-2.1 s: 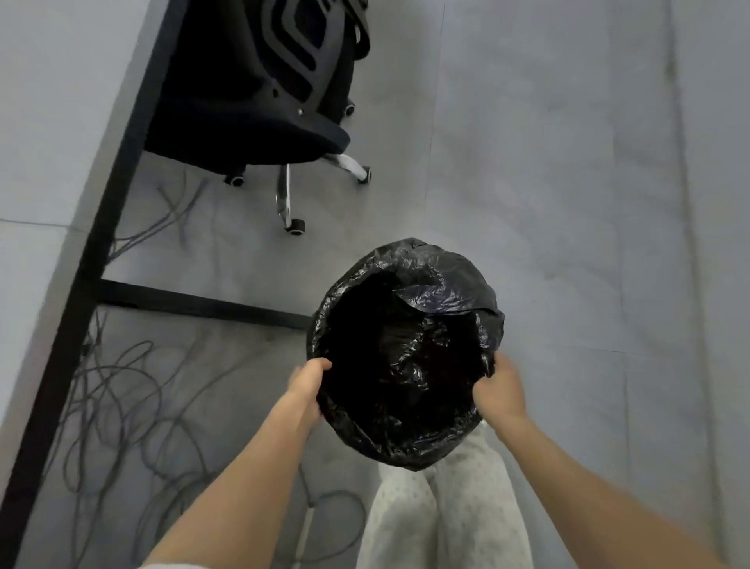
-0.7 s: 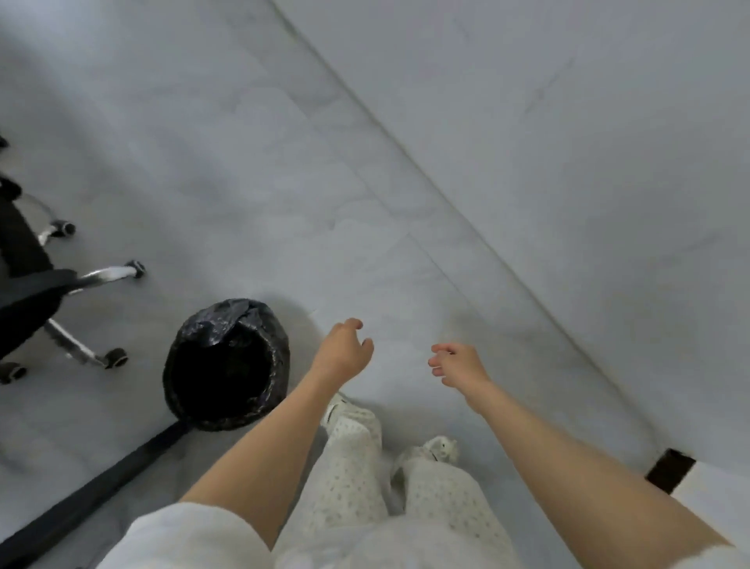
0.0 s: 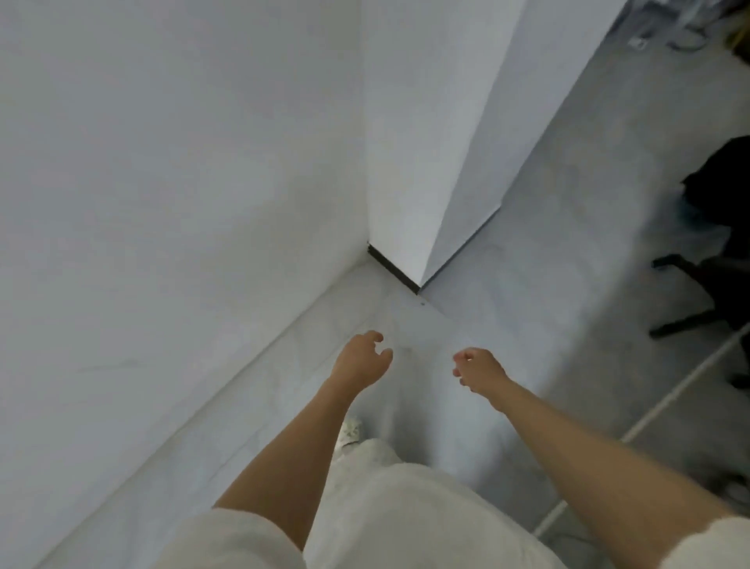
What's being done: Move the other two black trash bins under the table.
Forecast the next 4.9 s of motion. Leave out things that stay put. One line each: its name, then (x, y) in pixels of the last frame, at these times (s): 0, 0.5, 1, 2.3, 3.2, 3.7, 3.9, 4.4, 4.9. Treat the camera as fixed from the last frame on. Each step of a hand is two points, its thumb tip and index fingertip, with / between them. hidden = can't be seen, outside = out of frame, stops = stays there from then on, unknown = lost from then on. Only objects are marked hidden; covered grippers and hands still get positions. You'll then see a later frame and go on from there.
left hand: (390, 348)/(380, 336) (559, 213)/(551, 213) (740, 135)/(724, 140) outside outside outside outside outside outside
right hand: (460, 359)/(453, 367) (598, 262)/(591, 257) outside/(740, 219) outside outside outside outside outside outside

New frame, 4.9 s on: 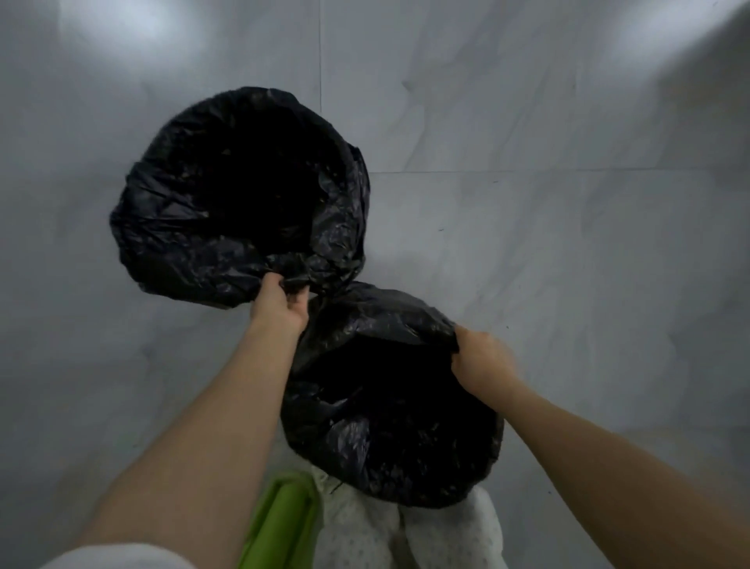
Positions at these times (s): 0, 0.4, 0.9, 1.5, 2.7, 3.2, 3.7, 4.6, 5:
trash bin with black liner: (241, 197) (311, 73) outside hidden hidden hidden hidden hidden hidden
trash bin with black liner: (393, 395) (499, 356) outside outside hidden hidden hidden hidden hidden
left hand: (287, 271)/(290, 264) (381, 232)/(379, 224) unknown
right hand: (460, 349)/(455, 342) (690, 438)/(668, 405) unknown

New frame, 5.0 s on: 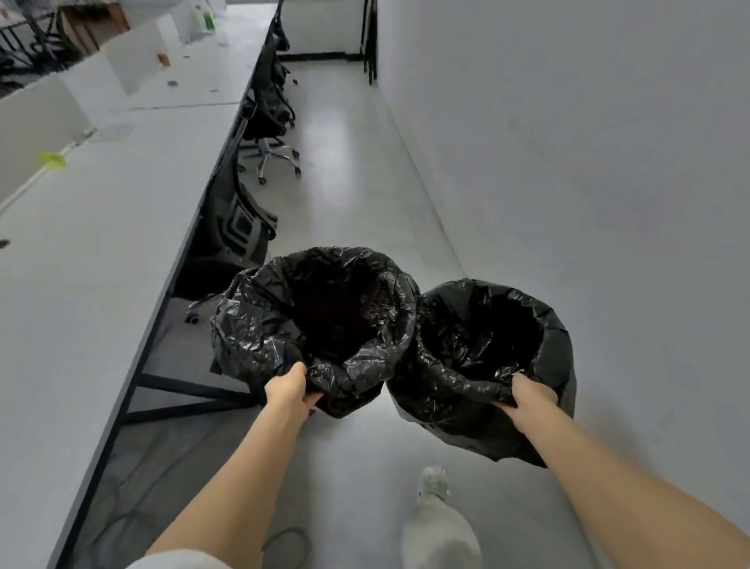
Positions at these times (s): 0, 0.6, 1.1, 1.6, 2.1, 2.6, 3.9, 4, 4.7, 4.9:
trash bin with black liner: (318, 326) (345, 176) (348, 124) (342, 80) (322, 71) (318, 57) (294, 112) (295, 110) (304, 79) (304, 79)
trash bin with black liner: (484, 366) (447, 194) (425, 130) (402, 83) (371, 64) (356, 53) (333, 102) (334, 100) (335, 67) (333, 53)
left hand: (309, 369)/(310, 371) (341, 199)/(341, 199) (347, 135)/(344, 143) (343, 91)/(342, 92) (322, 77)/(320, 80) (316, 63)/(315, 61) (302, 115)/(303, 118) (304, 112)/(305, 117) (319, 63)/(313, 68) (320, 50)/(317, 55)
right hand: (502, 377)/(513, 382) (456, 195)/(465, 203) (432, 129)/(440, 136) (408, 83)/(413, 90) (376, 63)/(379, 68) (358, 52)/(362, 57) (340, 103)/(340, 101) (340, 102)/(340, 100) (346, 62)/(347, 65) (345, 50)/(345, 51)

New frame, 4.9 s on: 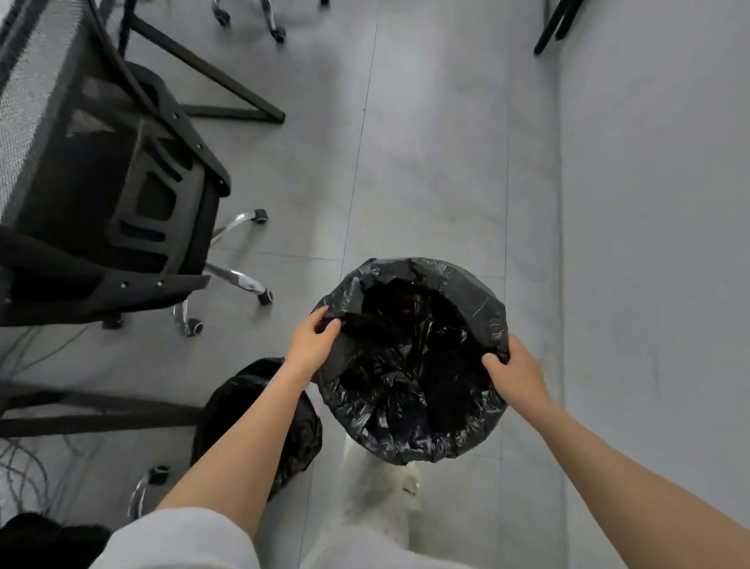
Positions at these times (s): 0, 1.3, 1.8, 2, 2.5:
trash bin with black liner: (410, 359) outside outside outside outside
left hand: (341, 320)/(329, 306) outside outside outside outside
right hand: (488, 356)/(487, 351) outside outside outside outside

